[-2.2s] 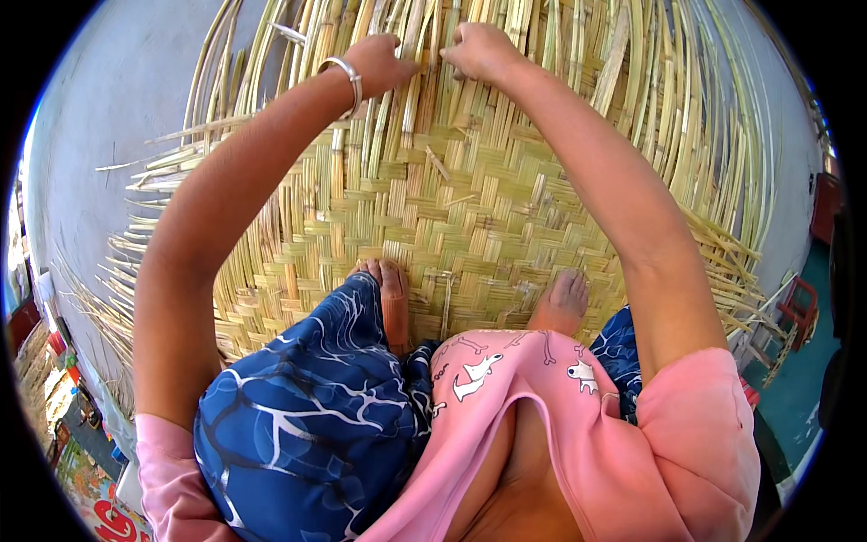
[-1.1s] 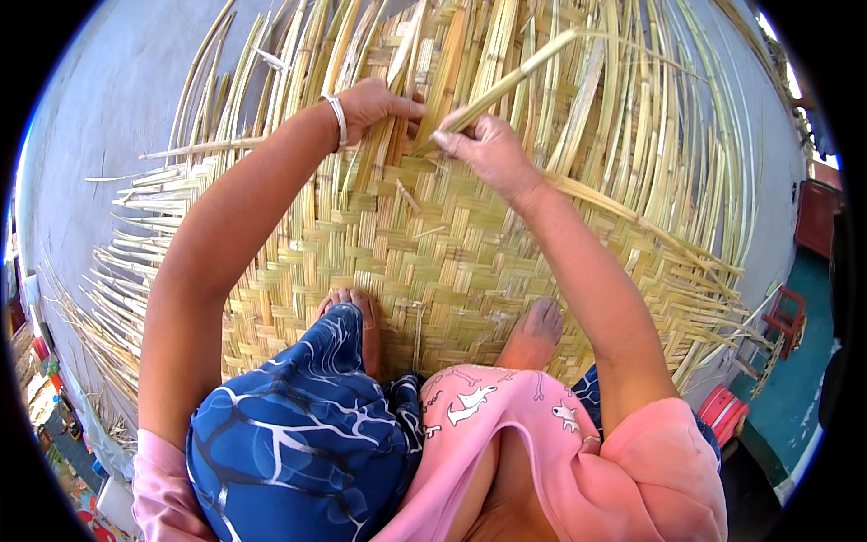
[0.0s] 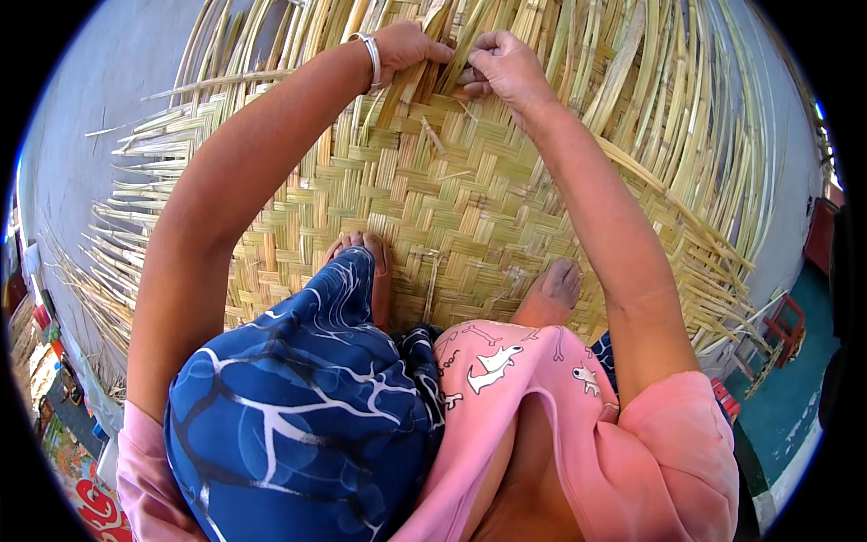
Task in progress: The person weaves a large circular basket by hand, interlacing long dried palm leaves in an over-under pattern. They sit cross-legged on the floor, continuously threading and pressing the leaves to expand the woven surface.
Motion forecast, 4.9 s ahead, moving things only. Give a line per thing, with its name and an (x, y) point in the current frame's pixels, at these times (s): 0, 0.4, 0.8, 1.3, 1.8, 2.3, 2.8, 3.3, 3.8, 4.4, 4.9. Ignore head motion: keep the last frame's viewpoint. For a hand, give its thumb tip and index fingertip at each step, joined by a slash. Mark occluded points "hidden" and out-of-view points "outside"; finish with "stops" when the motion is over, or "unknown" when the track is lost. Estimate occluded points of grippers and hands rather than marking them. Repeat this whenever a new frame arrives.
long greenish reed strip: (470, 34) (458, 43) (453, 50) (467, 69) (480, 91) (461, 52) (479, 102) (460, 62) (472, 71) (400, 140) (273, 213)
left hand: (452, 57)/(448, 54) (448, 55)/(451, 53) (445, 51)/(449, 47) (440, 54)/(432, 53) (448, 51)/(448, 52) (436, 37)/(430, 22) (416, 142)/(435, 130) (437, 213)/(422, 203) (425, 154)/(405, 157) (381, 117)/(408, 121) (167, 212)/(181, 209)
right hand: (470, 53)/(471, 46) (452, 64)/(460, 62) (455, 45)/(458, 51) outside (445, 80)/(450, 81) (443, 76)/(454, 80) (443, 76)/(457, 79) (435, 73)/(451, 75) (445, 78)/(464, 83) (387, 158)/(401, 181) (381, 238)/(396, 228)

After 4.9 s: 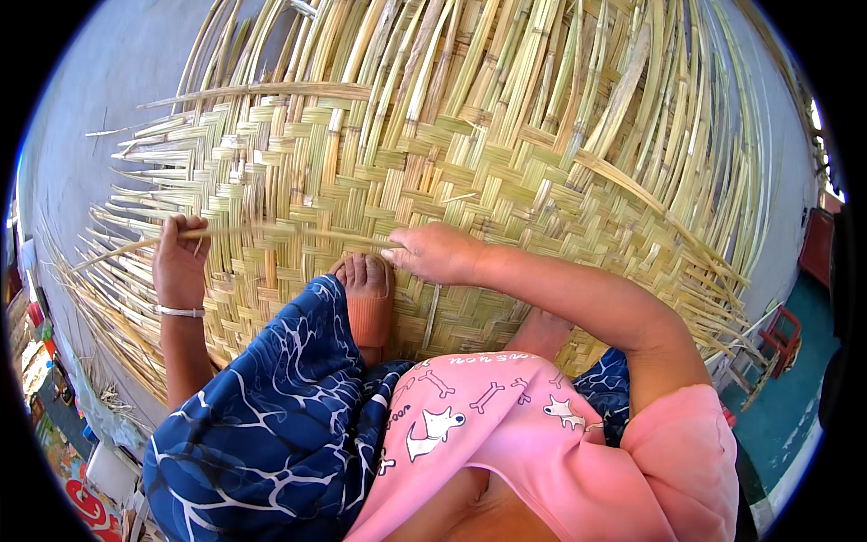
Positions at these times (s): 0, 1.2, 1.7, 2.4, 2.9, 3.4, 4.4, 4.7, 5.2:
long greenish reed strip: (278, 230) (346, 252) stops
flat tan reed strip: (264, 89) (334, 15) (384, 10) (393, 10) (272, 37) (240, 86) (293, 21) (292, 23) (303, 19)
left hand: (168, 221)/(183, 219) (316, 36)/(333, 18) (366, 16)/(346, 6) (359, 30)/(344, 29) (290, 43)/(302, 35) (219, 93)/(220, 84) (272, 42)/(260, 47) (265, 53)/(255, 45) (261, 36)/(279, 33)
right hand: (386, 259)/(400, 249) (356, 80)/(372, 84) (365, 79)/(379, 90) (366, 78)/(377, 88) (356, 86)/(360, 77) (347, 86)/(342, 82) (289, 75)/(300, 79) stops

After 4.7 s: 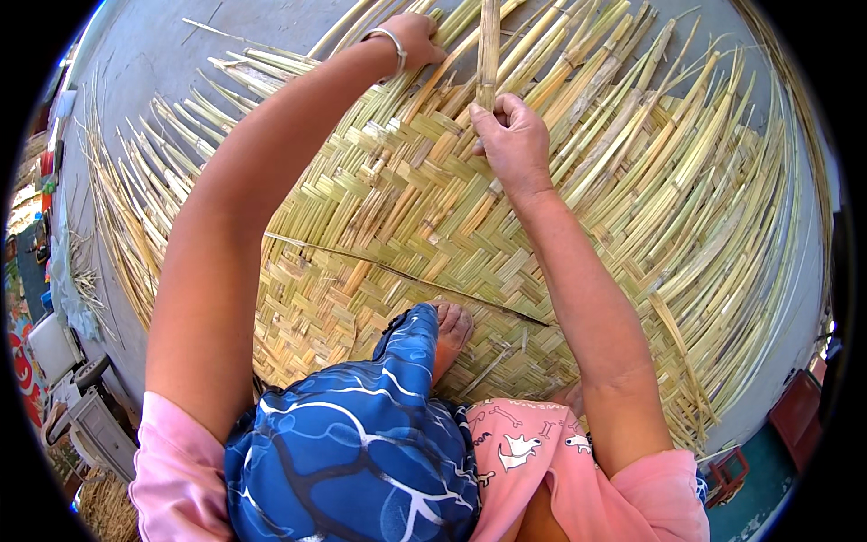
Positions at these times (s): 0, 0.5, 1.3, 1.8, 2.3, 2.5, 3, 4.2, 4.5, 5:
flat tan reed strip: (489, 47) (502, 53) (507, 46) (368, 51) (457, 51) (441, 35) (347, 52) (414, 9) (430, 3) (436, 1)
left hand: (437, 53)/(428, 39) (462, 44)/(468, 46) (479, 66)/(466, 61) (396, 60)/(405, 53) (455, 43)/(461, 40) (442, 52)/(446, 47) (381, 74)/(385, 68) (401, 43)/(397, 32) (408, 50)/(396, 37) (408, 43)/(404, 51)
right hand: (475, 108)/(478, 117) (480, 113)/(482, 121) (474, 108)/(475, 112) (468, 118)/(473, 103) (468, 113)/(475, 110) (469, 113)/(476, 108) (470, 137)/(470, 115) (407, 65)/(412, 70) (409, 66)/(416, 69) (417, 71)/(424, 73)

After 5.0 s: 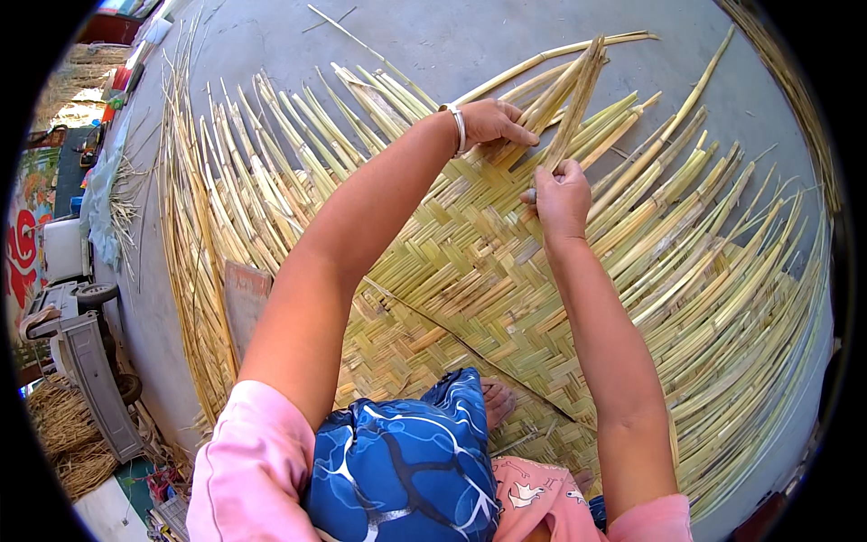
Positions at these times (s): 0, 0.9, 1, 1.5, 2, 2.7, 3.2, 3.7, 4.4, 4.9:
long greenish reed strip: (454, 335) (454, 335) (454, 335) (454, 335) (530, 347) (520, 287) (513, 277) (523, 263) (548, 292) (727, 327)
flat tan reed strip: (576, 106) (475, 107) (457, 92) hidden hidden hidden hidden hidden hidden hidden
long yellow reed strip: (671, 122) (671, 122) (671, 122) (671, 122) (671, 122) (671, 122) (671, 122) (671, 122) (429, 126) (436, 126)
left hand: (542, 140)/(533, 144) (499, 125)/(503, 120) (488, 130)/(489, 123) (465, 156)/(456, 131) (541, 347)/(544, 350) (522, 272)/(524, 269) (527, 285)/(530, 281) (500, 223)/(502, 221) (483, 231)/(487, 219) (457, 216)/(452, 215)
right hand: (540, 169)/(543, 170) (526, 169)/(524, 163) (530, 174)/(525, 164) (546, 393)/(552, 386) (560, 392)/(566, 373) (567, 407)/(566, 397) (550, 394)/(551, 385) (574, 386)/(568, 374) (623, 395)/(620, 386) (690, 391)/(682, 386)

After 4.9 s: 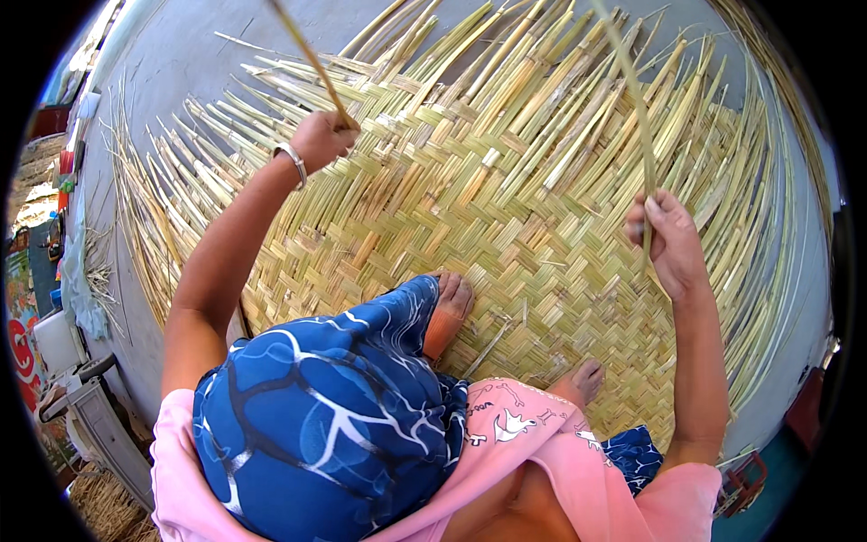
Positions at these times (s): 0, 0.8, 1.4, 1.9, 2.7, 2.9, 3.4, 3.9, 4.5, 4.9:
long greenish reed strip: (639, 115) (524, 143) (526, 151) (518, 160) (505, 141) (511, 127) (537, 50) (532, 42) (534, 48) (539, 52)
long yellow reed strip: (312, 61) (523, 142) (523, 150) (513, 159) (503, 141) (508, 126) (549, 50) (548, 46) (549, 52) (553, 54)
left hand: (360, 132)/(358, 135) (483, 214)/(488, 233) (477, 222)/(479, 238) (477, 235)/(482, 256) (466, 237)/(468, 245) (459, 232)/(456, 242) (408, 104)/(406, 102) (445, 72)/(445, 70) (426, 75)/(427, 80) (433, 83)/(424, 77)
right hand: (644, 201)/(633, 202) (506, 177)/(505, 174) (507, 185)/(509, 185) (483, 211)/(485, 216) (463, 215)/(463, 214) (453, 210)/(455, 212) (455, 102)/(457, 105) (457, 83)/(460, 85) stops

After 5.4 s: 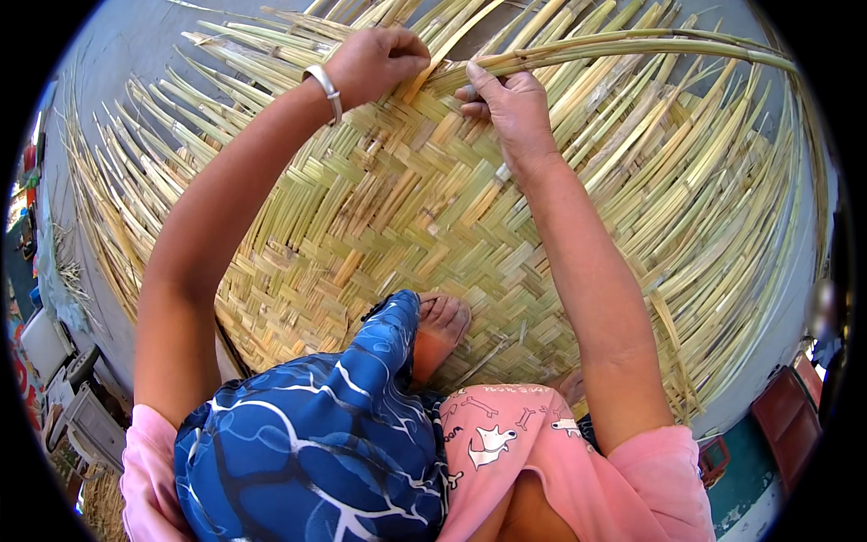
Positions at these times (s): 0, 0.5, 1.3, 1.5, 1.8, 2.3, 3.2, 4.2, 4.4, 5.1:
long greenish reed strip: (610, 47) (610, 45) (467, 27) (484, 24) (463, 26) (474, 19) hidden hidden hidden hidden
long yellow reed strip: (610, 39) (610, 36) (467, 27) (484, 24) (463, 26) (474, 19) hidden hidden hidden hidden
long straw-colored reed strip: (673, 334) (673, 334) (673, 334) (673, 334) (673, 334) (673, 334) (673, 334) (729, 263) (733, 254) (735, 253)
left hand: (422, 65)/(419, 60) (410, 91)/(417, 86) (460, 45)/(452, 43) (473, 43)/(460, 44) (459, 43)/(441, 48) (456, 49)/(444, 38) (667, 246)/(674, 228) (684, 285)/(686, 262) (680, 277)/(682, 256) (685, 271)/(683, 251)
right hand: (472, 65)/(472, 68) (471, 62)/(470, 65) (435, 73)/(439, 70) (446, 60)/(444, 63) (432, 62)/(438, 67) (619, 174)/(614, 153) (672, 359)/(661, 347) (717, 302)/(723, 294) (705, 291)/(709, 285) (704, 308)/(700, 309)

